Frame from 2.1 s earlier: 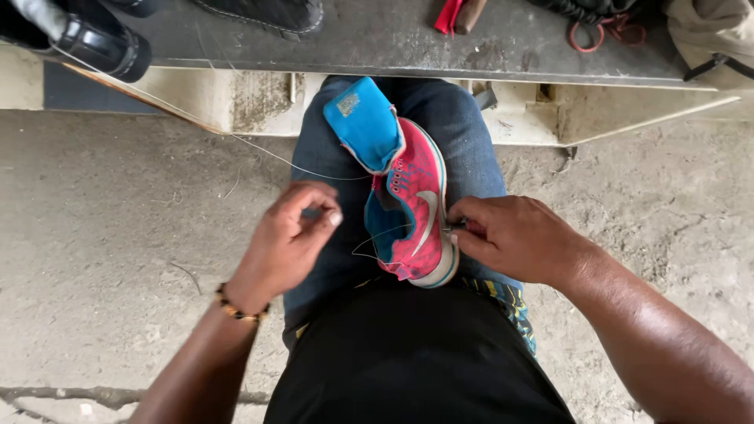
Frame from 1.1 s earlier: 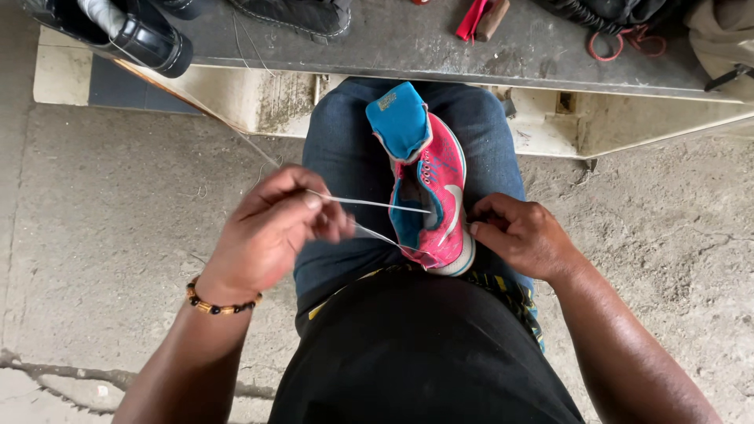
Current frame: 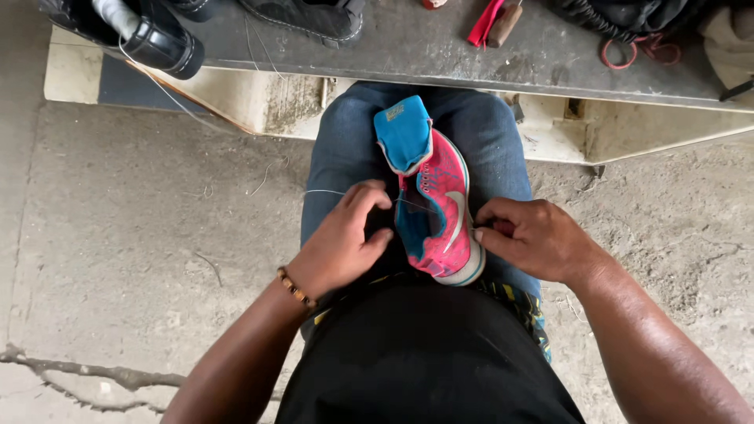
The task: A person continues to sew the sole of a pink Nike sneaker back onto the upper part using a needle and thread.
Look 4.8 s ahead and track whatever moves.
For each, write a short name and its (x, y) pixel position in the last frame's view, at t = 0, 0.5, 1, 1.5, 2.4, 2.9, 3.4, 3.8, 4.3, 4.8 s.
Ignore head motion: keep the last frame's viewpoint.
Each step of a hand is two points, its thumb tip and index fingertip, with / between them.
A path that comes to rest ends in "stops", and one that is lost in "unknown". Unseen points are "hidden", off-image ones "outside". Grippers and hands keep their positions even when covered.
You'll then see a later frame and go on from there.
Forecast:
stitching awl: (495, 226) (476, 227) (490, 226) (504, 225) (492, 231) (498, 228) (495, 227) (493, 227) (489, 230) (485, 233)
white thread: (332, 192) (399, 219) (339, 202) (342, 204) (355, 198) (395, 218) (400, 222) (341, 209) (336, 204) (403, 227)
left hand: (388, 234)/(389, 203) (377, 218)/(395, 216) (427, 237)/(442, 229) (432, 233)/(438, 220) (297, 185)/(296, 164) (375, 217)/(374, 208) (373, 226)/(363, 230) (401, 245)/(410, 230) (409, 242)/(413, 230) (393, 231)/(375, 230)
right hand: (479, 235)/(478, 222) (470, 234)/(476, 220) (467, 238)/(475, 226) (470, 245)/(492, 210) (481, 238)/(480, 224) (492, 233)/(488, 219) outside (485, 242)/(488, 226) (457, 246)/(484, 223) (456, 248)/(482, 230)

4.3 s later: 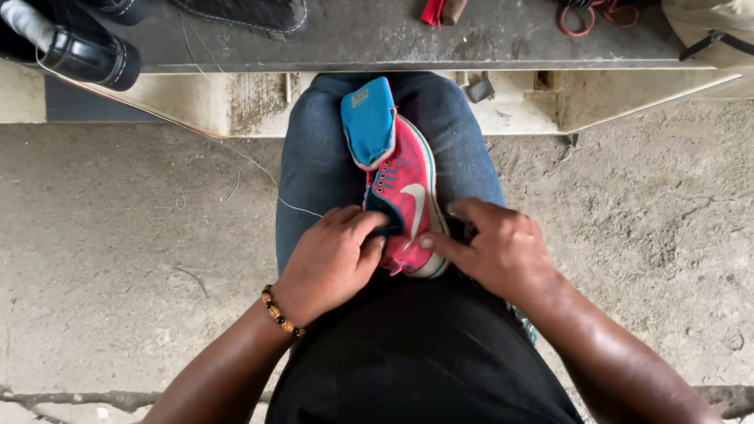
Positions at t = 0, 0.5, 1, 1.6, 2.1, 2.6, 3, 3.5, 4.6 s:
stitching awl: (459, 219) (456, 223) (467, 237) (466, 237) (439, 232) (435, 234) (465, 223) (446, 228) (473, 229)
white thread: (300, 210) (373, 226) (298, 224) (298, 224) (298, 224) (298, 224) (352, 235) (289, 223) (304, 209)
left hand: (380, 241)/(383, 227) (360, 232)/(342, 233) (413, 248)/(404, 242) (405, 253)/(408, 242) (407, 258)/(409, 247) (408, 256)/(409, 244) (334, 251)/(322, 234) (390, 231)/(395, 228) (392, 229)/(385, 231)
right hand: (429, 239)/(455, 212) (429, 241)/(453, 220) (465, 253)/(457, 225) (461, 237)/(442, 223) (447, 233)/(438, 237) (439, 236)/(431, 237) (476, 216)/(478, 167) (444, 234)/(450, 219) (447, 255)/(471, 226)

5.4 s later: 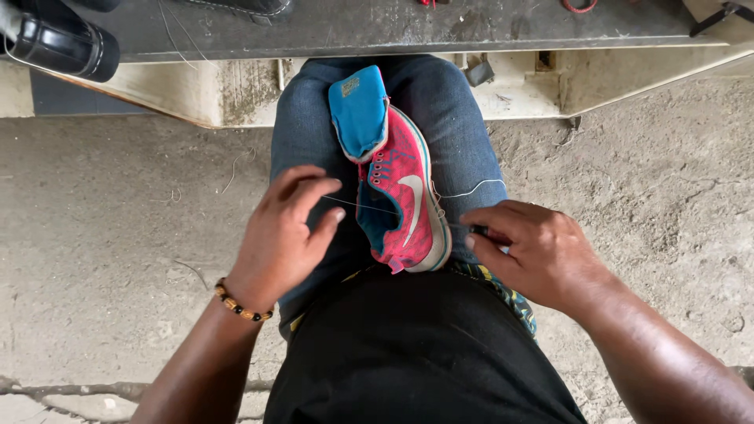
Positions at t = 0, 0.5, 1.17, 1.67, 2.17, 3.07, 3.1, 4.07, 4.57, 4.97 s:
stitching awl: (478, 230) (468, 219) (474, 216) (540, 238) hidden hidden hidden (470, 240) (455, 240) (443, 239)
white thread: (351, 204) (368, 207) (371, 208) (475, 211) (359, 234) (378, 222) (376, 217) (295, 215) stops
left hand: (337, 211)/(338, 183) (361, 225)/(363, 195) (360, 225)/(363, 197) (357, 227)/(363, 198) (329, 253)/(298, 263) (368, 228)/(344, 226) (373, 233)/(357, 217) (403, 250)/(415, 232) (402, 256)/(416, 234) (398, 257)/(411, 238)
right hand: (472, 236)/(465, 218) (457, 226)/(452, 207) (466, 219)/(462, 206) (551, 234)/(528, 236) (518, 234)/(505, 226) (435, 239)/(464, 229) (445, 240)/(464, 224) (470, 242)/(450, 225) (459, 238)/(443, 233) (440, 243)/(440, 241)

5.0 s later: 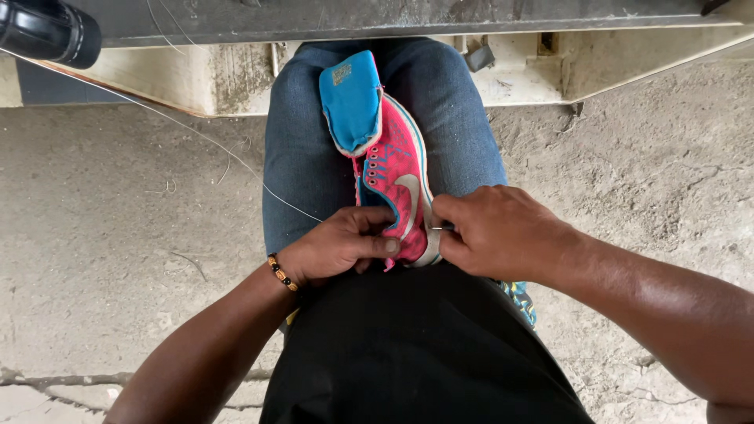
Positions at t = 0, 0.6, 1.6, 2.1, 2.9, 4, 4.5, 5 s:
stitching awl: (444, 228) (466, 207) (460, 212) (496, 208) (474, 219) hidden hidden hidden
white thread: (292, 206) (294, 190) (285, 199) (297, 200) (321, 173) (367, 210) (307, 176) (380, 215)
left hand: (398, 247)/(411, 227) (364, 233)/(350, 210) (400, 216)/(415, 213) (403, 223)/(420, 214) (246, 151)/(250, 131) (337, 212)/(332, 221) (383, 224)/(398, 210) (367, 221)/(346, 217)
right hand: (441, 233)/(441, 231) (451, 224)/(447, 208) (453, 222)/(465, 210) (458, 225)/(503, 204) (452, 233)/(464, 209) unknown

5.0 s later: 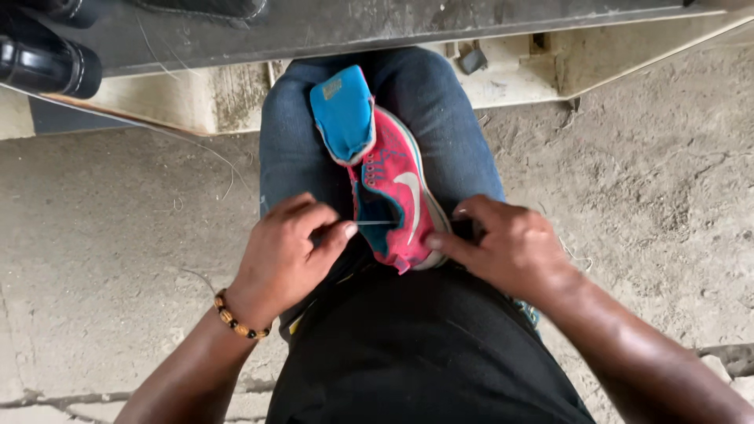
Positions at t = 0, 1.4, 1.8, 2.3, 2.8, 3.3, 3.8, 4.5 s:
stitching awl: hidden hidden (463, 232) (472, 235) (460, 234) (449, 233) (454, 220) (451, 224)
white thread: (372, 223) (285, 217) (285, 217) (285, 217) (285, 217) (285, 217) (337, 221) (285, 203)
left hand: (356, 230)/(336, 227) (410, 251)/(409, 253) (402, 245)/(399, 238) (395, 253)/(411, 237) (395, 254)/(412, 240) (400, 250)/(416, 238) (306, 233)/(303, 217) (394, 222)/(410, 218)
right hand: (436, 237)/(464, 221) (460, 244)/(451, 238) (470, 233)/(450, 229) (463, 242)/(457, 221) (449, 244)/(451, 240) (446, 234)/(437, 228) (452, 227)/(454, 209) (449, 233)/(454, 214)

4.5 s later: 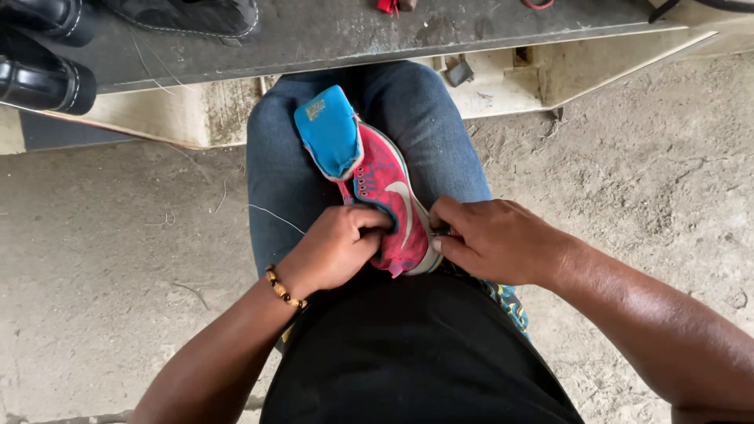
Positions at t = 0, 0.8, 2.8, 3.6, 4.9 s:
white thread: (277, 217) (286, 221) (361, 243) (369, 235) (285, 219)
left hand: (383, 232)/(399, 229) (393, 239)/(398, 230) (344, 257)/(324, 271) (351, 236)/(327, 245) (413, 257)/(409, 262)
right hand: (436, 242)/(440, 224) (495, 211)/(489, 213) (539, 242)/(536, 240) (428, 247)/(455, 235) (471, 255)/(448, 240)

